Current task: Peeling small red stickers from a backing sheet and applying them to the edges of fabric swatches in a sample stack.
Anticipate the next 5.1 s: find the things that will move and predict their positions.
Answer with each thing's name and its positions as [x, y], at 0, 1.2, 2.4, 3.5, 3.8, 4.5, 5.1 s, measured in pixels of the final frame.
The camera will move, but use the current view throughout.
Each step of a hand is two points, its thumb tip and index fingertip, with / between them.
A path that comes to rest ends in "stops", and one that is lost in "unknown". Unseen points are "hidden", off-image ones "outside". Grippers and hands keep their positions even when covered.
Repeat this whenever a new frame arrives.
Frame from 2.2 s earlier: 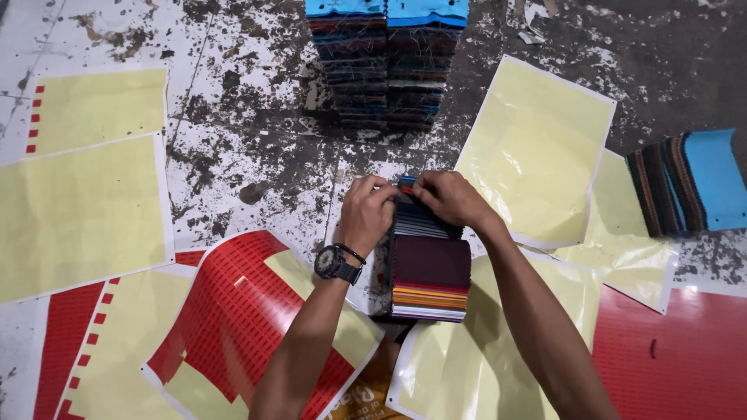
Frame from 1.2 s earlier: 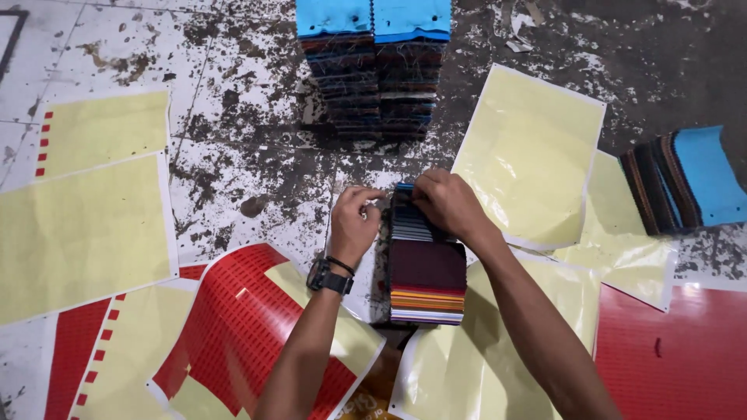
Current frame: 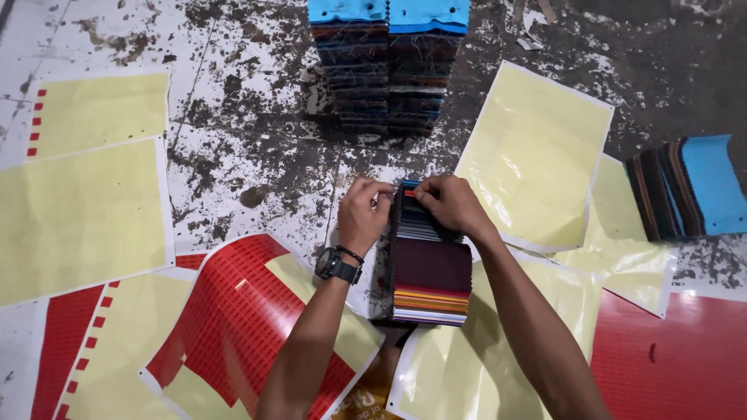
left hand: [383, 196]/[392, 191] [378, 194]/[391, 183] [386, 201]/[400, 196] [410, 195]/[412, 203] stops
right hand: [417, 196]/[416, 196] [429, 203]/[427, 197] [432, 205]/[426, 198] [428, 221]/[422, 211] [429, 217]/[426, 211] [431, 211]/[424, 203] [431, 202]/[425, 202]

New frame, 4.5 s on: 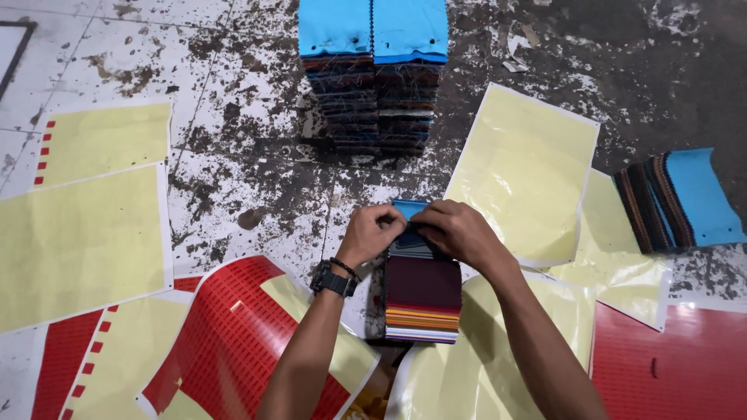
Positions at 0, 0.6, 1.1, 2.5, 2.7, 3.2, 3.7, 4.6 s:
left hand: [402, 218]/[406, 223] [403, 220]/[405, 223] [398, 208]/[400, 210] [402, 166]/[425, 175] [398, 167]/[408, 171] [375, 210]/[385, 208] [382, 214]/[395, 214] [387, 218]/[402, 204]
right hand: [422, 231]/[415, 223] [422, 222]/[416, 222] [421, 230]/[417, 226] [408, 226]/[406, 220] [410, 224]/[408, 221] [408, 220]/[407, 217] [404, 216]/[405, 215] [416, 227]/[420, 221]

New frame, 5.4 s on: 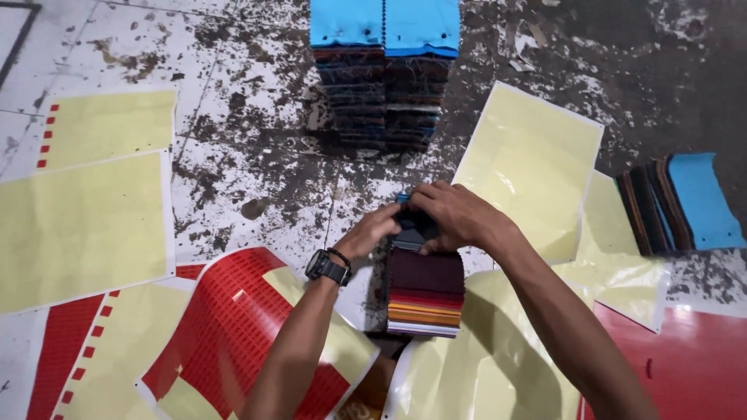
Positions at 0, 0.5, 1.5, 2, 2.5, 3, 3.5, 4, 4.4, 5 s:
fabric swatch bundle with blue cover: [425, 268] [423, 266] [423, 267] [424, 265] [429, 291] [423, 255] [426, 256] [425, 267] [434, 271] [453, 261]
left hand: [403, 220]/[405, 202] [399, 241]/[398, 202] [413, 223]/[395, 202] [414, 212]/[397, 192] [420, 254]/[433, 248] [380, 190]/[404, 191] [418, 190]/[417, 183] [385, 212]/[385, 191] [410, 225]/[399, 190] [424, 323]/[413, 273]
right hand: [425, 255]/[416, 212] [424, 246]/[418, 206] [458, 236]/[448, 208] [404, 336]/[409, 337] [427, 327]/[424, 313] [443, 236]/[442, 214] [421, 237]/[450, 193] [439, 247]/[443, 226] [436, 248]/[440, 216] [483, 242]/[483, 210]

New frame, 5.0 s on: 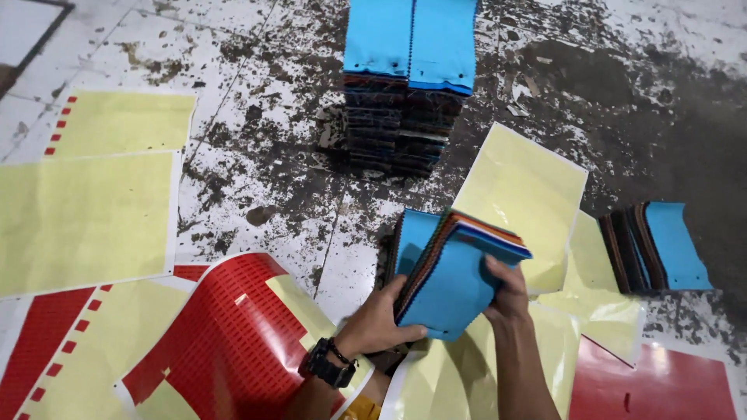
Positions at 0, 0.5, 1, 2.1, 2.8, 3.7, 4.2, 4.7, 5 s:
fabric swatch bundle with blue cover: [459, 276] [500, 143] [465, 31] [454, 45] [456, 56] [444, 43] [438, 37] stops
left hand: [431, 331]/[420, 285] [451, 195]/[442, 186] [443, 61]/[440, 65] [326, 28]/[325, 19] [365, 18]/[352, 1] [355, 11]/[349, 4] [332, 1]/[335, 1] [307, 57]/[331, 85] [406, 186]/[415, 221]
right hand: [486, 261]/[486, 232] [545, 93]/[535, 70] outside outside [456, 26]/[451, 20] unknown

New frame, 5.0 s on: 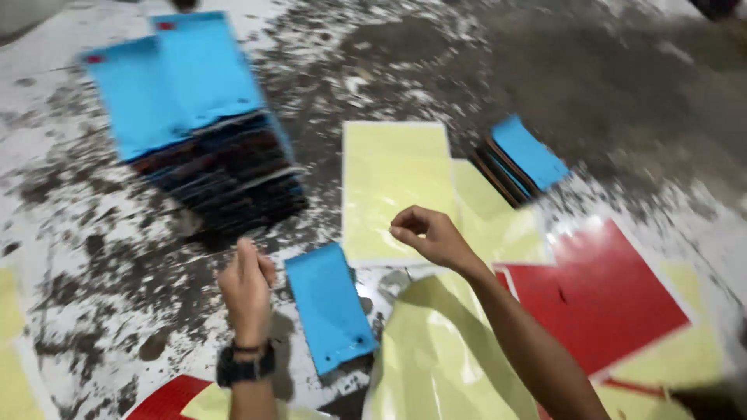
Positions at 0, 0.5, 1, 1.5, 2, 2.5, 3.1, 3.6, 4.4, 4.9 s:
yellow backing sheet with a band of red stickers: [449, 356] [475, 350] [470, 321] [451, 312] [449, 322] [456, 316] [461, 316] [467, 318] [462, 316] [461, 320]
left hand: [241, 242]/[276, 266] [542, 413]/[543, 367] [510, 384]/[496, 335] [480, 386]/[494, 347] [516, 391]/[526, 387] [534, 401]/[531, 383] [521, 389]/[527, 364] [528, 388]/[515, 351] [512, 397]/[511, 352] [517, 398]/[516, 351]
right hand: [397, 232]/[395, 222] [564, 352]/[560, 342] [567, 403]/[567, 388] [519, 401]/[530, 379] [516, 398]/[527, 390] [534, 404]/[537, 401] [523, 396]/[528, 393] [522, 391]/[532, 385] [520, 392]/[528, 388] [518, 399]/[523, 396]

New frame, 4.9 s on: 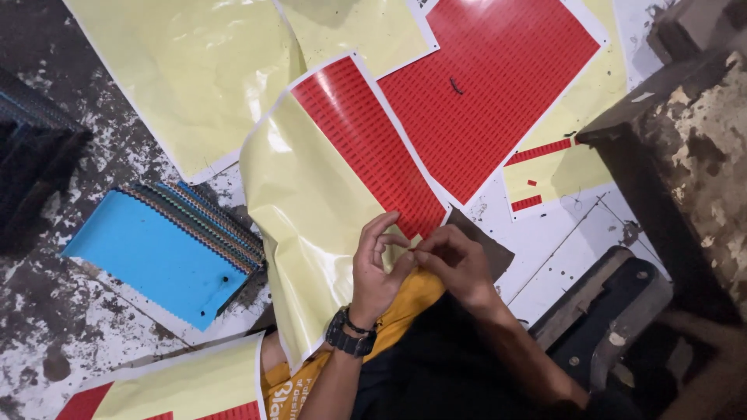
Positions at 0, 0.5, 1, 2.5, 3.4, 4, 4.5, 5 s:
small red sticker: hidden hidden [368, 210] [350, 196] [351, 198] [345, 196] [216, 303] hidden
left hand: [408, 256]/[395, 212] [406, 249]/[386, 215] [403, 249]/[376, 217] [338, 232]/[337, 196] [328, 237]/[335, 197] [312, 234]/[325, 196] [215, 352]/[269, 317] [109, 408]/[120, 346]
right hand: [411, 255]/[417, 249] [409, 239]/[415, 237] [414, 246]/[417, 233] [404, 217]/[412, 213] [403, 212]/[410, 206] [362, 300]/[377, 285] [295, 306]/[288, 298] [195, 314]/[199, 311]

